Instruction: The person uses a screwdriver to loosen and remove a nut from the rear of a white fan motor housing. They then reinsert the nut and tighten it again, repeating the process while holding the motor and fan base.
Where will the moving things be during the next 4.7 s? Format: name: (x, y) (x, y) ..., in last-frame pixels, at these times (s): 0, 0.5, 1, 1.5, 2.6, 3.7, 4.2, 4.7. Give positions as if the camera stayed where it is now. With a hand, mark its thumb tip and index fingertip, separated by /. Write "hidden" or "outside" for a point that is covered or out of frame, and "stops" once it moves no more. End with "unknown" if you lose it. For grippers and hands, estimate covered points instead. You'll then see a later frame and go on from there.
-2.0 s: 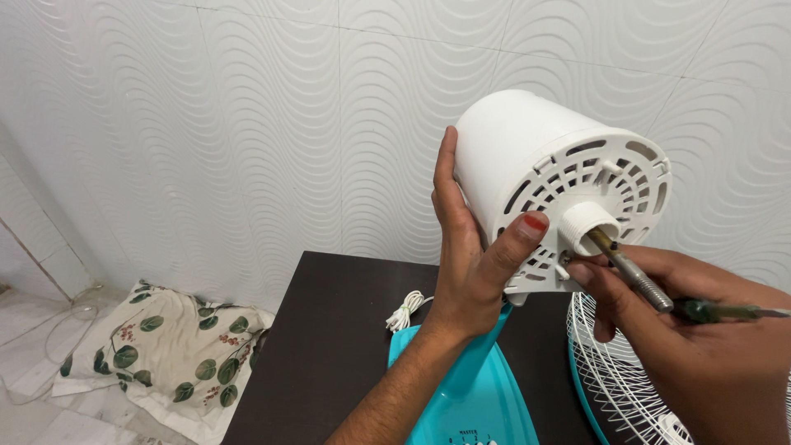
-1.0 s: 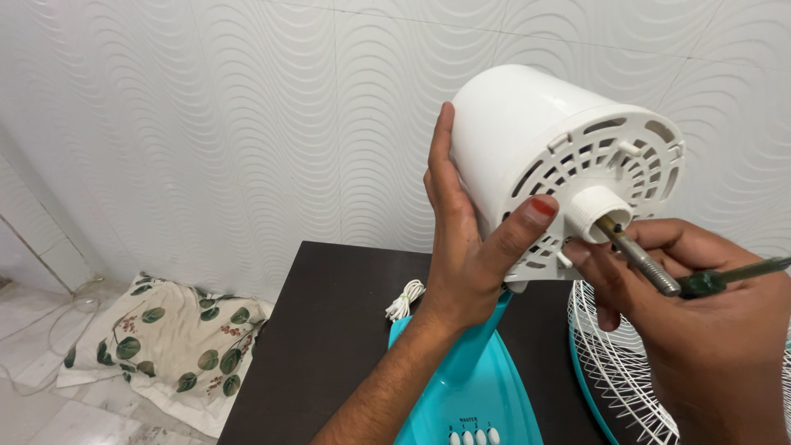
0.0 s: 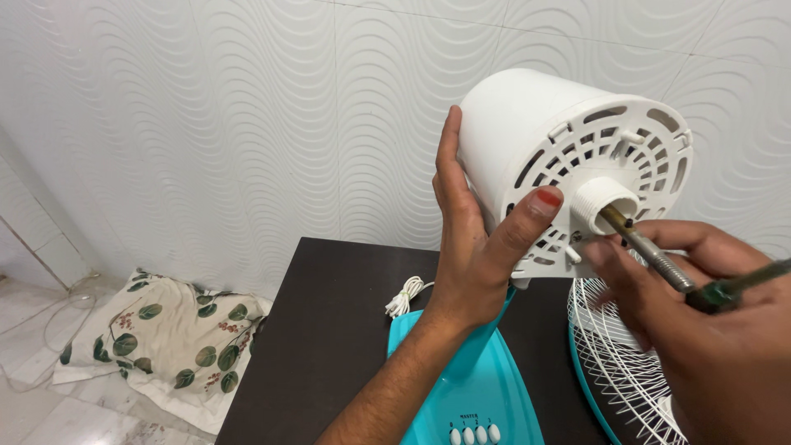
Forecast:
green-handled screwdriver: (737, 287) (698, 374) (640, 355) (657, 346) (665, 350) (669, 355) (656, 356) (625, 354)
left hand: (548, 196)/(449, 119) (542, 197)/(450, 120) (540, 199)/(447, 115) (543, 203)/(449, 118) (546, 208)/(450, 117) (551, 195)/(451, 118) (554, 193)/(454, 119) (528, 234)/(451, 123)
right hand: (599, 253)/(616, 246) (707, 368)/(686, 359) (663, 352)/(641, 376) (656, 324)/(646, 374) (638, 345)/(688, 330) (610, 328)/(672, 322) (629, 385)/(662, 333) (650, 402)/(659, 361)

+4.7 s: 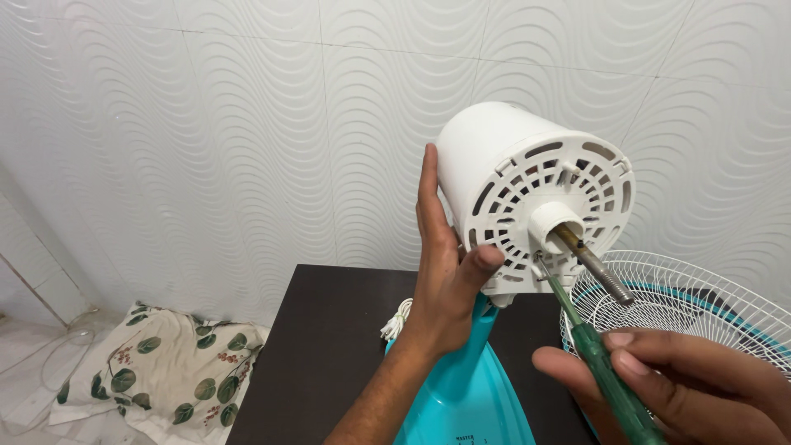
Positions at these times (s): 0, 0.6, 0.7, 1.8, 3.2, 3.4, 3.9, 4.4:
teal table fan with white motor housing: (507, 260) (497, 273) (493, 270) (484, 263) (370, 354) (358, 367) (360, 365) (361, 360)
green-handled screwdriver: (597, 358) (590, 350) (586, 343) (587, 322) (598, 381) (665, 411) (656, 387) (589, 436)
small metal screw: (538, 256) (537, 259) (534, 255) hidden (533, 401) stops
left hand: (482, 254)/(423, 154) (529, 322)/(430, 253) (521, 321)/(438, 247) (511, 294)/(461, 259) (393, 376)/(412, 340) (378, 388)/(398, 361) (379, 393)/(407, 370) (381, 393)/(407, 374)
right hand: (621, 403)/(626, 364) (565, 375)/(614, 327) (554, 363)/(615, 328) (565, 317)/(603, 326) (584, 372)/(605, 385) (658, 388)/(664, 401) (649, 395)/(634, 386) (553, 432)/(548, 362)

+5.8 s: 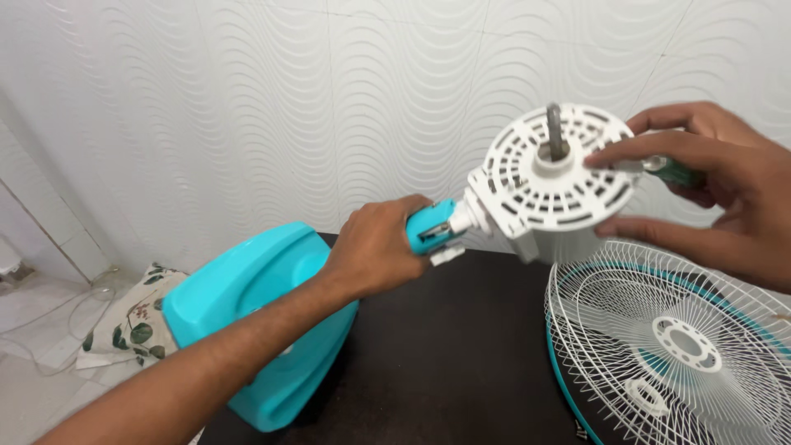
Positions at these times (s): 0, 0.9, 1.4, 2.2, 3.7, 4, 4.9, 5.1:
teal table fan with white motor housing: (414, 235) (478, 220) (482, 232) (490, 248) (503, 246) (501, 245) (506, 244) (512, 244)
green-handled screwdriver: (670, 171) (624, 180) (619, 208) (602, 257) (635, 267) (649, 270) (659, 278) (660, 278)
left hand: (427, 254)/(432, 222) (481, 245)/(455, 207) (489, 256)/(455, 221) (497, 274)/(462, 240) (486, 228)/(460, 109) (491, 219)/(462, 107) (498, 220)/(461, 103) (494, 203)/(475, 101)
right hand: (611, 235)/(599, 156) (531, 174)/(583, 85) (523, 187)/(579, 108) (520, 227)/(576, 156) (558, 239)/(607, 163) (561, 234)/(603, 167) (565, 242)/(610, 174) (565, 233)/(613, 167)

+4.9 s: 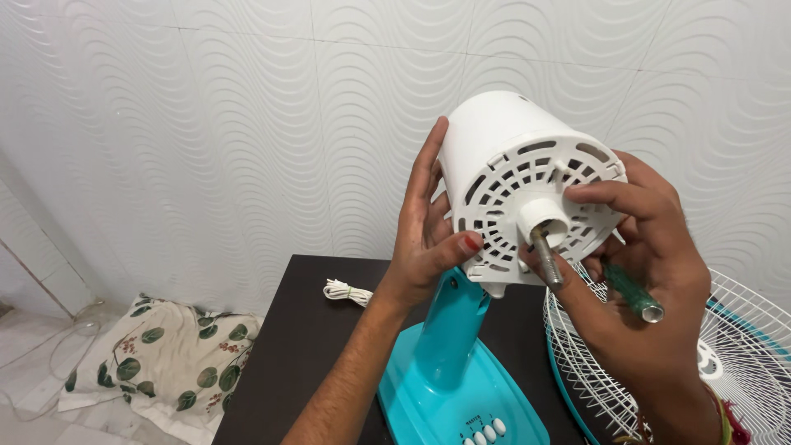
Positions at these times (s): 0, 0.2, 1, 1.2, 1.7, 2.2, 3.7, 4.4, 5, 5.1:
teal table fan with white motor housing: (487, 263) (492, 263) (493, 262) (491, 259) (482, 260) (500, 252) (478, 245) stops
green-handled screwdriver: (630, 290) (631, 291) (627, 282) (627, 274) (601, 307) (632, 261) (582, 248) (557, 238) stops
left hand: (475, 243)/(437, 125) (470, 227)/(450, 122) (478, 239)/(435, 129) (483, 234)/(434, 129) (463, 223)/(463, 125) (508, 230)/(430, 133) (474, 223)/(409, 129) (463, 217)/(411, 120) (459, 218)/(409, 139) (462, 217)/(397, 129)
right hand: (542, 259)/(578, 193) (541, 251)/(580, 187) (544, 255)/(574, 189) (548, 251)/(574, 182) (512, 257)/(565, 203) (544, 248)/(578, 180) (525, 234)/(561, 163) (505, 231)/(533, 131) (508, 227)/(526, 129) (507, 228)/(525, 131)

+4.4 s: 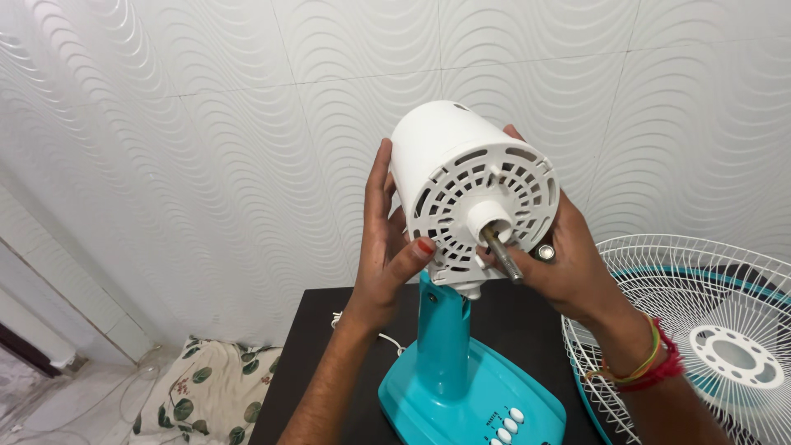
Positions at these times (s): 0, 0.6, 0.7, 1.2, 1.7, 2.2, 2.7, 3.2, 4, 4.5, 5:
green-handled screwdriver: (545, 252) (540, 248) (540, 249) (539, 248) (538, 251) (536, 254) (536, 257) (537, 257) (540, 252) (553, 278) (535, 289)
left hand: (428, 248)/(382, 148) (427, 247)/(383, 167) (434, 244)/(363, 162) (480, 250)/(504, 227) (483, 262)/(488, 226) (492, 253)/(480, 231) (480, 254)/(480, 235) (483, 262)/(435, 196) (445, 217)/(374, 139) (435, 211)/(378, 142) (447, 212)/(382, 143)
right hand: (485, 252)/(507, 140) (487, 248)/(498, 140) (487, 248)/(499, 142) (495, 247)/(499, 149) (495, 251)/(499, 149) (489, 253)/(500, 148) (489, 253)/(500, 148) (487, 253)/(501, 147) (491, 253)/(501, 145) (499, 253)/(546, 212) (480, 263)/(497, 239)

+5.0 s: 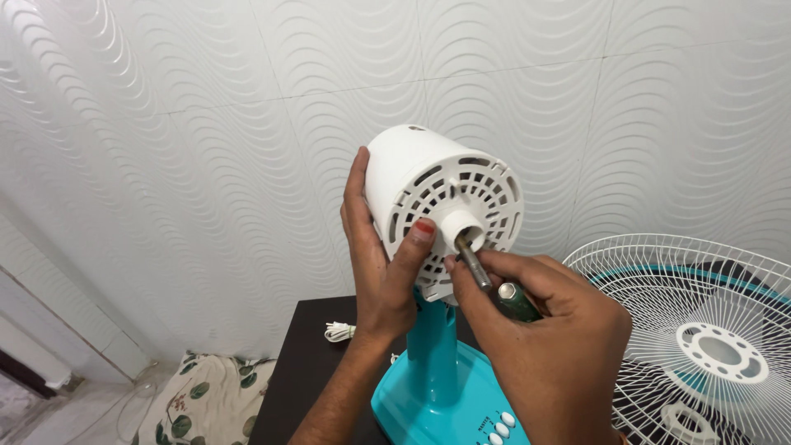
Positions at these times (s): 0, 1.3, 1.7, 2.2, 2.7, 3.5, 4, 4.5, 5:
teal table fan with white motor housing: (436, 284) (429, 282) (427, 286) (427, 289) (424, 289) (436, 275) (445, 270) (450, 271) (443, 272)
green-handled screwdriver: (517, 302) (522, 301) (575, 349) (552, 350) (608, 295) (532, 262) (557, 260) (569, 257) (561, 253)
left hand: (423, 227)/(362, 159) (421, 219)/(381, 143) (440, 227)/(370, 151) (440, 226)/(366, 155) (440, 236)/(361, 157) (437, 282)/(375, 193) (468, 294)/(402, 190) (461, 281)/(415, 207) (449, 287)/(408, 207)
right hand: (461, 276)/(477, 251) (467, 263)/(488, 250) (551, 293)/(537, 308) (539, 312)/(537, 319) (541, 263)/(541, 257) (445, 283)/(515, 234) (473, 277)/(522, 227) (486, 276)/(503, 214) (485, 273)/(502, 205)

